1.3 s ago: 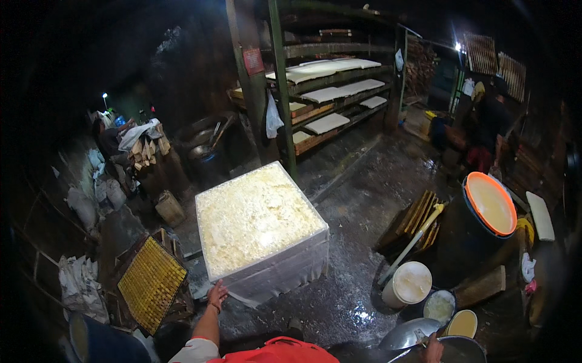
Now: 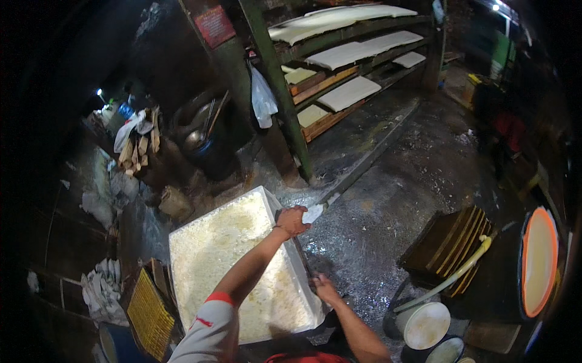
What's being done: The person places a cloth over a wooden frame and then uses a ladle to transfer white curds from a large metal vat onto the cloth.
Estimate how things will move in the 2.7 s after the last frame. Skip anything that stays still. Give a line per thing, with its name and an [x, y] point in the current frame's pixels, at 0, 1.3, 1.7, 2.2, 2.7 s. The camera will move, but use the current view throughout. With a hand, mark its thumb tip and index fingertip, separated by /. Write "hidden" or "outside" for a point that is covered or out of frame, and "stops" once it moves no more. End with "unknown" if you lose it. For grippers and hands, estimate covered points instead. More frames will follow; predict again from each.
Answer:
white cloth: [293, 256] [263, 264] [249, 263] [254, 264] [309, 256]
left hand: [309, 224]/[305, 210] [243, 195]/[243, 202] [223, 198]/[226, 203] [219, 189]/[215, 188] [303, 166]/[295, 163]
right hand: [315, 278]/[315, 275] [274, 345]/[276, 339] [257, 348]/[261, 347] [280, 358]/[285, 353] [371, 295]/[370, 286]

